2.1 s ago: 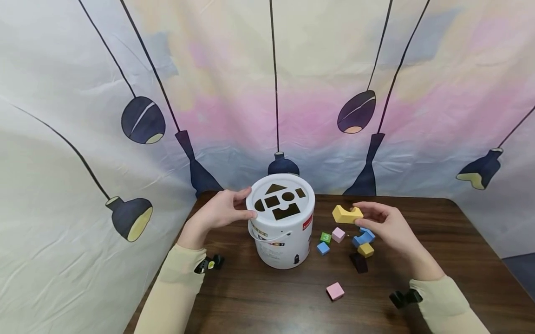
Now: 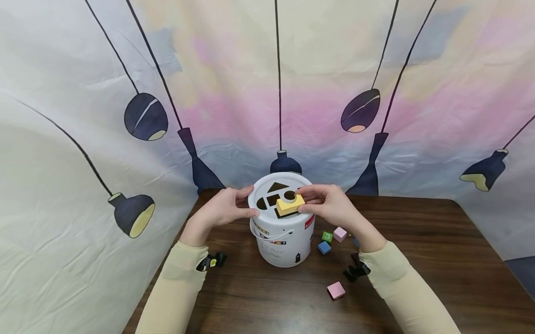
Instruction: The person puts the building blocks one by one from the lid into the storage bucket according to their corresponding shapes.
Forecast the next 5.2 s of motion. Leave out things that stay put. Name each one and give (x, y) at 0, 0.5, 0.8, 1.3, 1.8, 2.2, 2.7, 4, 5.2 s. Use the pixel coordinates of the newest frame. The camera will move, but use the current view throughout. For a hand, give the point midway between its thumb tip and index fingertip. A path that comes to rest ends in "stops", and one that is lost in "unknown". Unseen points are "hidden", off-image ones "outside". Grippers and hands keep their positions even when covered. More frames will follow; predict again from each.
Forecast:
right hand: (290, 201) (290, 202) (290, 202) (290, 203) (289, 205) (289, 205) (296, 204) (340, 225) (364, 252)

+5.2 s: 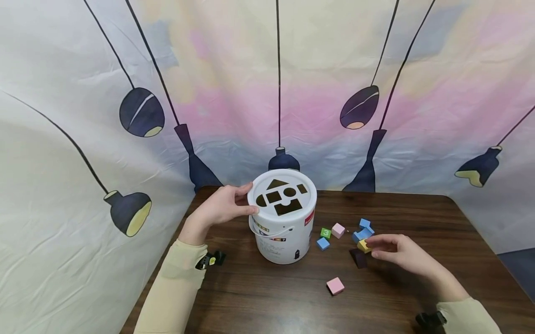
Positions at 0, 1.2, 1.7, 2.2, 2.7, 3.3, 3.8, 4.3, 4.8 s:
dark brown triangle block: (359, 258) (358, 257) (349, 256) (344, 253) (344, 253) (341, 245) (345, 239) (347, 230) (347, 221)
right hand: (363, 248) (359, 259) (345, 257) (336, 256) (337, 257) (336, 247) (340, 242) (337, 232) (339, 222)

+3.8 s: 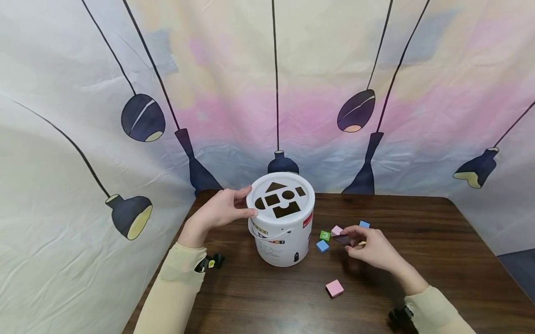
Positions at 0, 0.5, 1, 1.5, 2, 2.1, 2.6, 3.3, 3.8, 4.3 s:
dark brown triangle block: (343, 240) (345, 232) (345, 222) (345, 213) (339, 193) (333, 189) (306, 183) (288, 181) (277, 183) (276, 184)
right hand: (338, 244) (336, 234) (337, 224) (338, 215) (329, 193) (325, 189) (298, 181) (279, 181) (268, 180) (267, 181)

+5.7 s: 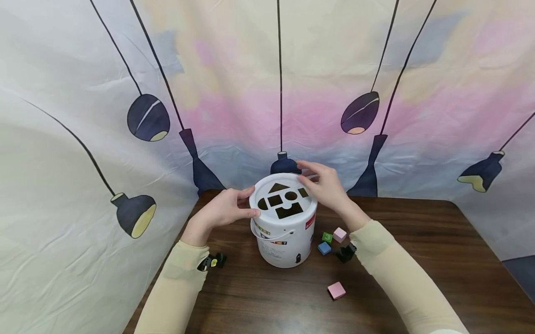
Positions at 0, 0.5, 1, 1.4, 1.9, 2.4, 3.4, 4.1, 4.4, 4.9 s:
right hand: (290, 170) (328, 194) (346, 229) (337, 259) (329, 279) (328, 284) (327, 291) (329, 293) (330, 292) (327, 286)

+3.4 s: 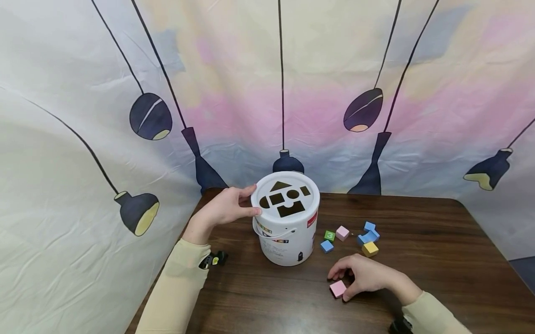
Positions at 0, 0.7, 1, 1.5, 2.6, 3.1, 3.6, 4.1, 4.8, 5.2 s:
pink half-round block: (338, 289) (338, 288) (338, 287) (338, 282) (340, 274) (341, 272) (344, 252) (344, 233) (327, 215) (308, 206)
right hand: (329, 290) (332, 292) (332, 291) (329, 285) (329, 277) (331, 277) (334, 256) (335, 234) (321, 214) (303, 205)

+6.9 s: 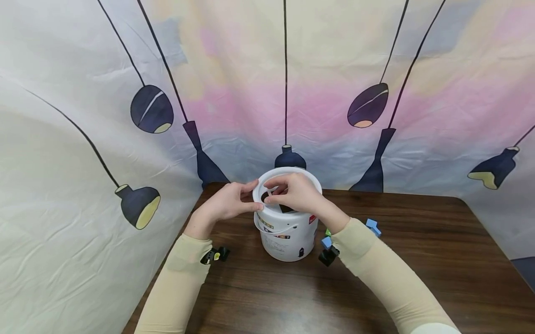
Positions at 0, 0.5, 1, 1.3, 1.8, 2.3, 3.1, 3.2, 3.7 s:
right hand: (258, 194) (269, 187) (326, 188) (342, 209) (365, 236) (367, 244) (367, 251) stops

